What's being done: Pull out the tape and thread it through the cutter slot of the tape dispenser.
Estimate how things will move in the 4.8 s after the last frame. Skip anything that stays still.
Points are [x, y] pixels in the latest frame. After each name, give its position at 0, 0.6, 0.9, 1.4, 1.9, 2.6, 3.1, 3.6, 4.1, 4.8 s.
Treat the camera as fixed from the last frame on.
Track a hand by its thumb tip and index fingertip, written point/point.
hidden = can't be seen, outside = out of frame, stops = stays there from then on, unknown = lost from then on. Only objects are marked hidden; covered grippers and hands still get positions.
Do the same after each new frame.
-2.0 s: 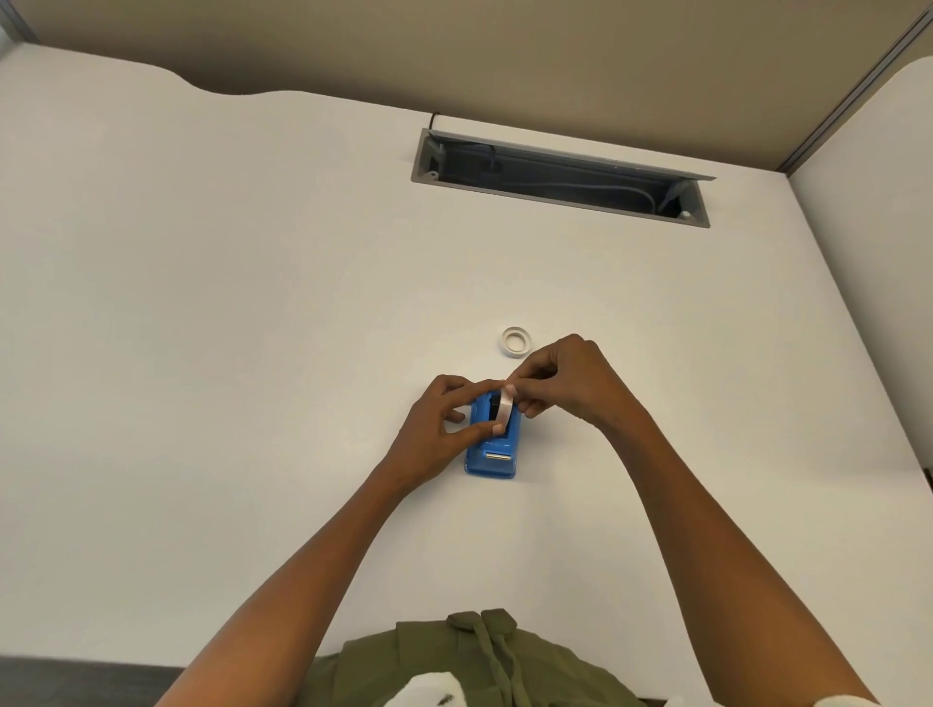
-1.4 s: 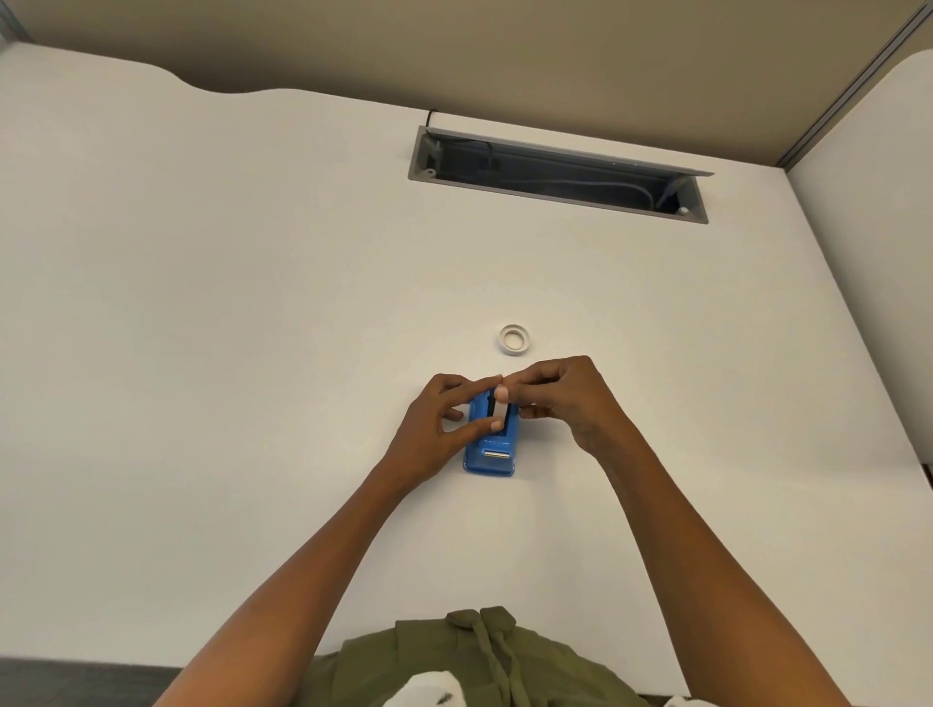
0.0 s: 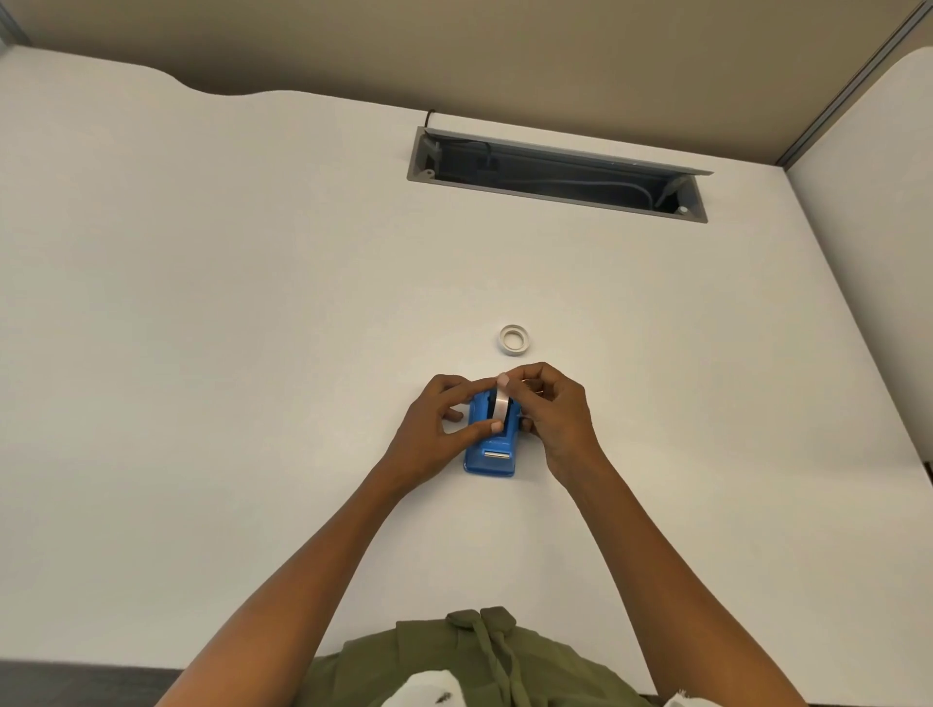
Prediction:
right hand: [500, 378]/[505, 382] [504, 391]/[501, 382] [502, 385]/[505, 382] [501, 401]/[501, 385] [503, 384]/[502, 381] [498, 404]/[500, 386] [496, 416]/[501, 397] [501, 396]/[502, 388] [512, 394]/[506, 391] [503, 417]/[510, 395]

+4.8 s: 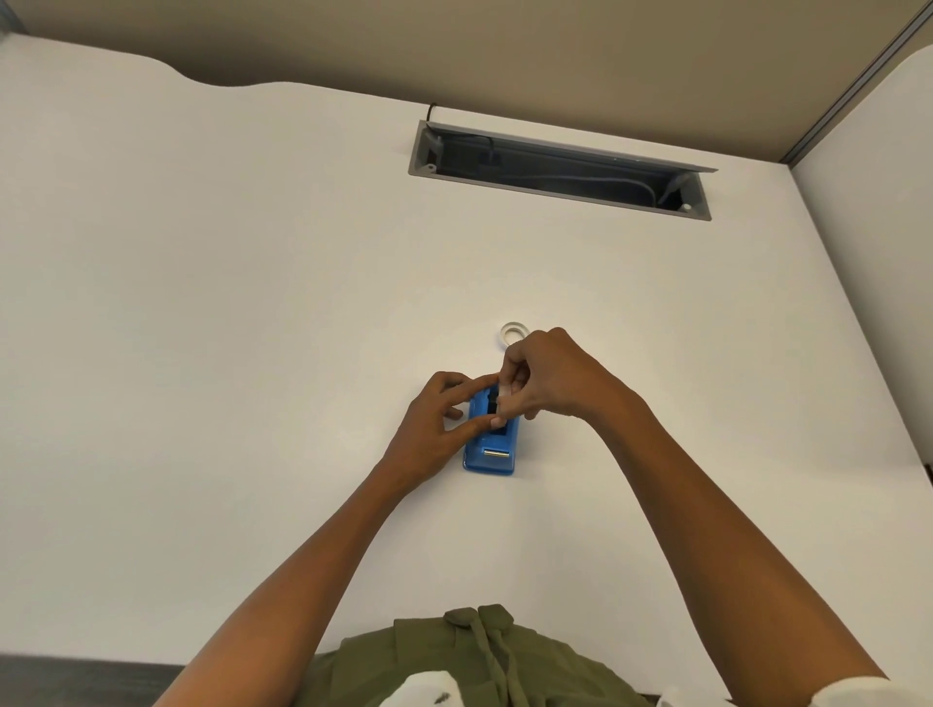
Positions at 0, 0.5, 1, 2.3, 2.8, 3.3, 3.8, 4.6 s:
right hand: [503, 415]/[510, 393] [499, 410]/[508, 399] [509, 387]/[507, 395] [507, 418]/[508, 397] [509, 420]/[510, 396] [512, 412]/[510, 398] [502, 406]/[503, 392] [511, 379]/[512, 384]

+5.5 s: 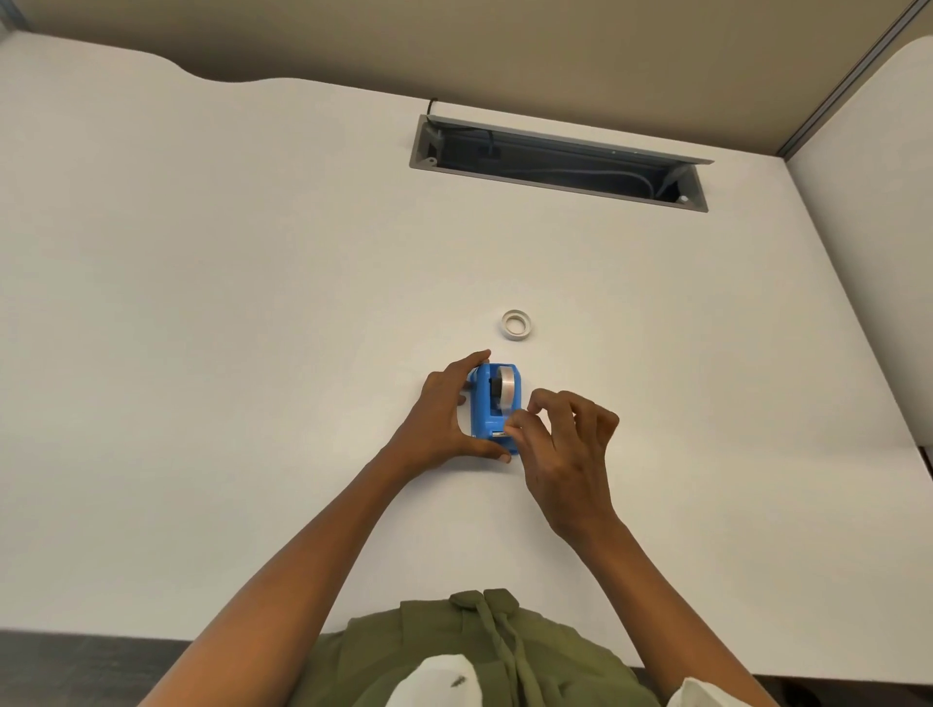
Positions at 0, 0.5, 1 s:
left hand: [511, 455]/[488, 354] [508, 458]/[492, 355] [491, 455]/[487, 353]
right hand: [520, 416]/[523, 417] [517, 438]/[519, 438] [531, 441]/[516, 444]

